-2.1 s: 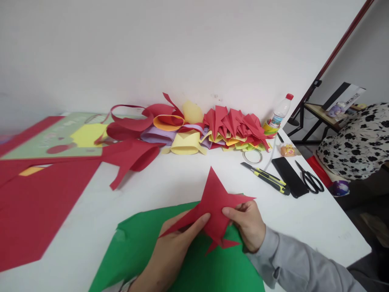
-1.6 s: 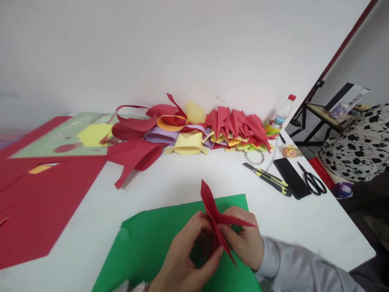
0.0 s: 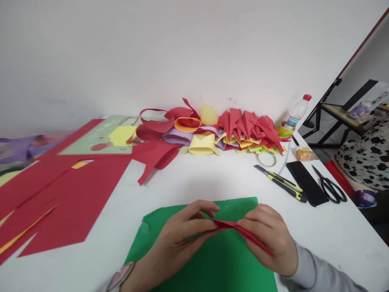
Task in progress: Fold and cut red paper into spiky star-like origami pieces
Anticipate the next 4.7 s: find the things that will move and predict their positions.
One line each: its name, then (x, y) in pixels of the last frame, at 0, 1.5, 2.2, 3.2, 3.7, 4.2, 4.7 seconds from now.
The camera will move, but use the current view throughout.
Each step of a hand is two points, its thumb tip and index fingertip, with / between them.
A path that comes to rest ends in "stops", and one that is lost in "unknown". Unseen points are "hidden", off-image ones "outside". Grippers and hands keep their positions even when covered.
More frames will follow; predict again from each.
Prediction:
spiky red origami piece: (234, 226) (224, 231) (225, 232) (226, 225) (225, 218) (216, 210) (210, 207)
left hand: (213, 227)/(222, 231) (212, 208)/(218, 208) (202, 201)/(210, 202) (232, 222)/(233, 229) (227, 217)/(226, 216) (221, 212)/(218, 214) (219, 208)/(214, 208)
right hand: (245, 231)/(234, 225) (232, 233)/(232, 243) (231, 232)/(234, 241) (229, 224)/(223, 226) (230, 223)/(233, 232) (233, 224)/(233, 224) (241, 232)/(232, 230)

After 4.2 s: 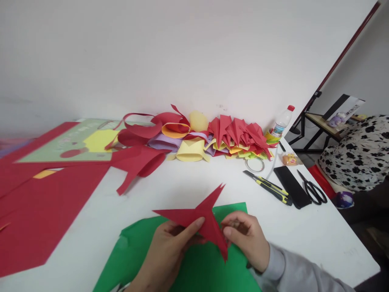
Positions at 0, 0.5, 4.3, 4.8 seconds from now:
spiky red origami piece: (204, 217) (197, 215) (196, 234) (199, 229)
right hand: (221, 231)/(221, 232) (229, 239)/(219, 238) (226, 251)/(224, 232) (240, 240)/(227, 225)

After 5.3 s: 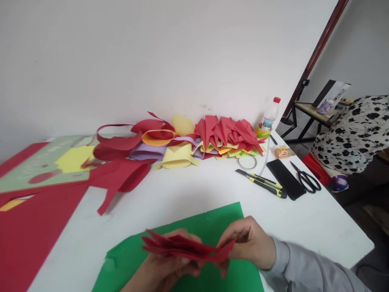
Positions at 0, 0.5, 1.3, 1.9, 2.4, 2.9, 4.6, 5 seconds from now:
spiky red origami piece: (185, 247) (192, 240) (206, 216) (202, 228) (200, 228) (197, 219) (200, 238) (205, 247)
left hand: (196, 256)/(195, 251) (202, 255)/(202, 259) (216, 240)/(215, 243) (209, 244)/(212, 248) (210, 246)/(210, 245) (213, 247)/(213, 241) unknown
right hand: (225, 257)/(217, 251) (216, 267)/(214, 264) (210, 244)/(214, 242) (215, 242)/(211, 255) (213, 241)/(208, 250) (205, 251)/(208, 239) (212, 255)/(204, 265) (211, 258)/(206, 270)

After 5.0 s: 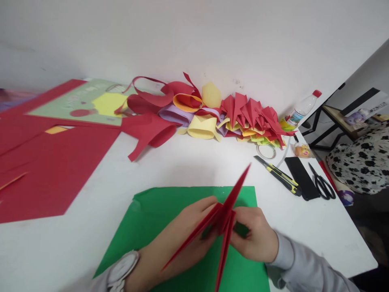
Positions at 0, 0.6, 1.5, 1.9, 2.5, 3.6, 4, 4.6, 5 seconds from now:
spiky red origami piece: (223, 217) (210, 201) (209, 194) (201, 196) (200, 196) (210, 194) (207, 193) (209, 193) (210, 198)
left hand: (216, 226)/(220, 229) (226, 217)/(230, 209) (229, 210)/(225, 206) (224, 204)/(218, 203) (225, 204)/(218, 199) (226, 200)/(218, 197) (224, 195)/(215, 197) (223, 199)/(219, 191) (222, 212)/(221, 190)
right hand: (229, 228)/(223, 236) (229, 214)/(231, 215) (231, 231)/(225, 219) (221, 236)/(222, 213) (230, 226)/(223, 210) (228, 213)/(232, 218) (240, 198)/(227, 215) (223, 219)/(229, 219) (228, 225)/(227, 211)

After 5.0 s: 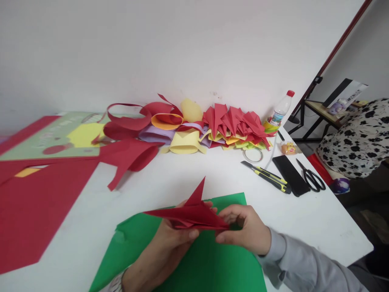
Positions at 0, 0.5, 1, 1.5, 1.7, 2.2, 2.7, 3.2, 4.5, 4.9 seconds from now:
spiky red origami piece: (193, 214) (206, 202) (207, 201) (204, 202) (205, 201) (207, 203) (208, 214) (198, 210) (193, 210) (186, 214)
left hand: (203, 227)/(204, 204) (217, 216)/(216, 214) (220, 225)/(214, 214) (218, 227)/(216, 217) (217, 223)/(213, 217) (212, 215)/(205, 194) (213, 233)/(214, 214) (208, 216)/(203, 214) (212, 218)/(203, 210) (212, 210)/(203, 208)
right hand: (214, 238)/(215, 223) (219, 217)/(218, 222) (216, 222)/(213, 228) (213, 223)/(213, 223) (212, 226)/(215, 225) (213, 221)/(212, 224) (214, 234)/(216, 238) (218, 248)/(209, 233) (216, 213)/(225, 201) (216, 210)/(222, 213)

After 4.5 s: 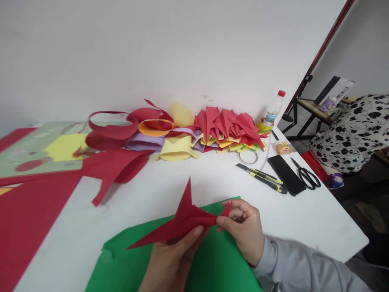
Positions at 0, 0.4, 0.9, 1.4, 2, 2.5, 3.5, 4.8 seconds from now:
spiky red origami piece: (185, 221) (179, 226) (177, 229) (178, 230) (178, 229) (183, 224) (211, 235) (214, 226)
left hand: (206, 227)/(197, 220) (206, 219)/(197, 217) (206, 219)/(196, 219) (205, 222)/(203, 217) (205, 224)/(203, 220) (196, 215)/(194, 212) (217, 229)/(214, 238) (194, 211)/(195, 219)
right hand: (211, 222)/(220, 208) (211, 218)/(217, 221) (203, 233)/(214, 221) (212, 214)/(216, 219) (204, 233)/(216, 219) (207, 228)/(218, 218) (214, 219)/(226, 227) (218, 225)/(221, 228)

